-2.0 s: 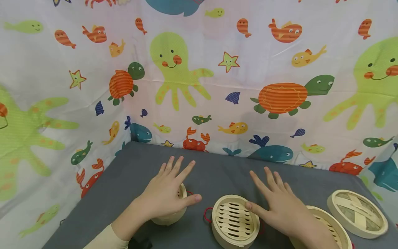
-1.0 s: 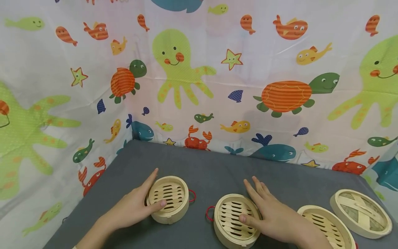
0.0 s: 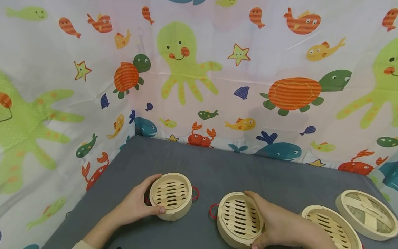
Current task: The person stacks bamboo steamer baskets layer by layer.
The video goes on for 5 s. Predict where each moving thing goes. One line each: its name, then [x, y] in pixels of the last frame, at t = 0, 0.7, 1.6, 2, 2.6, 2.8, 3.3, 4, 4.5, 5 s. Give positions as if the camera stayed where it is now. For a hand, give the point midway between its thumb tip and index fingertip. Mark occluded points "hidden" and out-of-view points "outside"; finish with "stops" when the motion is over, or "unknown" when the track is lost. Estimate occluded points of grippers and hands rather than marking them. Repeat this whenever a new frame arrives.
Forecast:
bamboo steamer basket with red handles: [240, 219] [239, 216] [233, 211] [231, 205] [230, 195] [230, 192] [223, 187] [213, 184] [204, 183] [198, 182]
right hand: [246, 216] [243, 212] [237, 207] [236, 200] [238, 192] [237, 189] [231, 184] [221, 180] [212, 179] [207, 178]

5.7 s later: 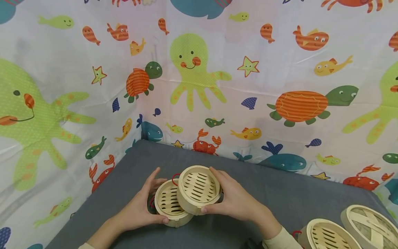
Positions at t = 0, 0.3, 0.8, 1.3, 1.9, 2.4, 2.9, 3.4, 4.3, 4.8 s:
bamboo steamer basket with red handles: [198, 189] [195, 190] [191, 190] [187, 190] [183, 189] [181, 190] [179, 189] [177, 190] stops

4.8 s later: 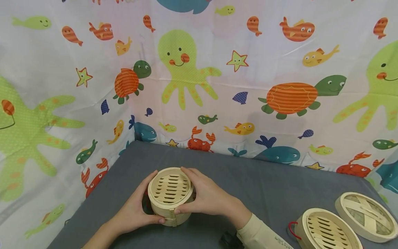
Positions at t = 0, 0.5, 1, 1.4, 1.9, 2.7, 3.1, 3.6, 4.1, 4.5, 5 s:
right hand: [178, 186] [178, 185] [179, 186] [179, 187] [179, 187] [180, 186] [181, 185] [190, 176] [205, 173] [213, 176] [224, 179]

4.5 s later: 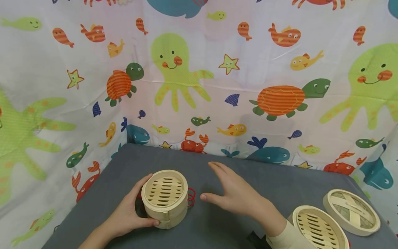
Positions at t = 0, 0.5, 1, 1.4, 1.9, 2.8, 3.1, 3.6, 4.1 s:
right hand: [206, 177] [217, 180] [228, 186] [240, 189] [251, 191] [275, 196] [282, 198] [297, 203] [309, 211]

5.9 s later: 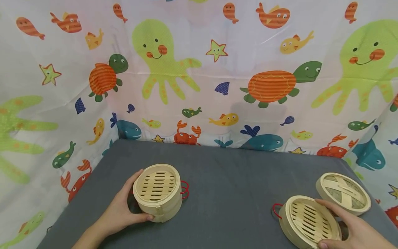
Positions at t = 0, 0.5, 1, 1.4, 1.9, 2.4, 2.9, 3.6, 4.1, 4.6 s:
bamboo steamer basket with red handles: [309, 222] [308, 221] [307, 220] [307, 221] [306, 219] [306, 217] [301, 212] [287, 206] [277, 199] [268, 194]
right hand: [316, 211] [311, 210] [309, 210] [310, 210] [310, 208] [311, 206] [307, 201] [294, 195] [284, 189] [275, 185]

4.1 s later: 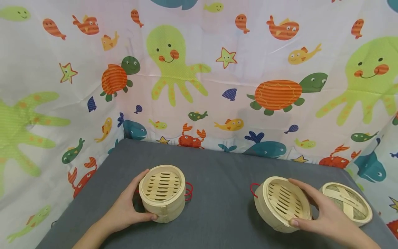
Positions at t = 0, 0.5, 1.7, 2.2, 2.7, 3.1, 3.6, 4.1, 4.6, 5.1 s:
bamboo steamer basket with red handles: [283, 203] [275, 198] [258, 188] [249, 187] [238, 184] [230, 182] [223, 182] [214, 181] [205, 181] [200, 180]
right hand: [288, 195] [279, 191] [262, 181] [254, 180] [243, 177] [235, 176] [228, 174] [219, 174] [211, 174] [205, 172]

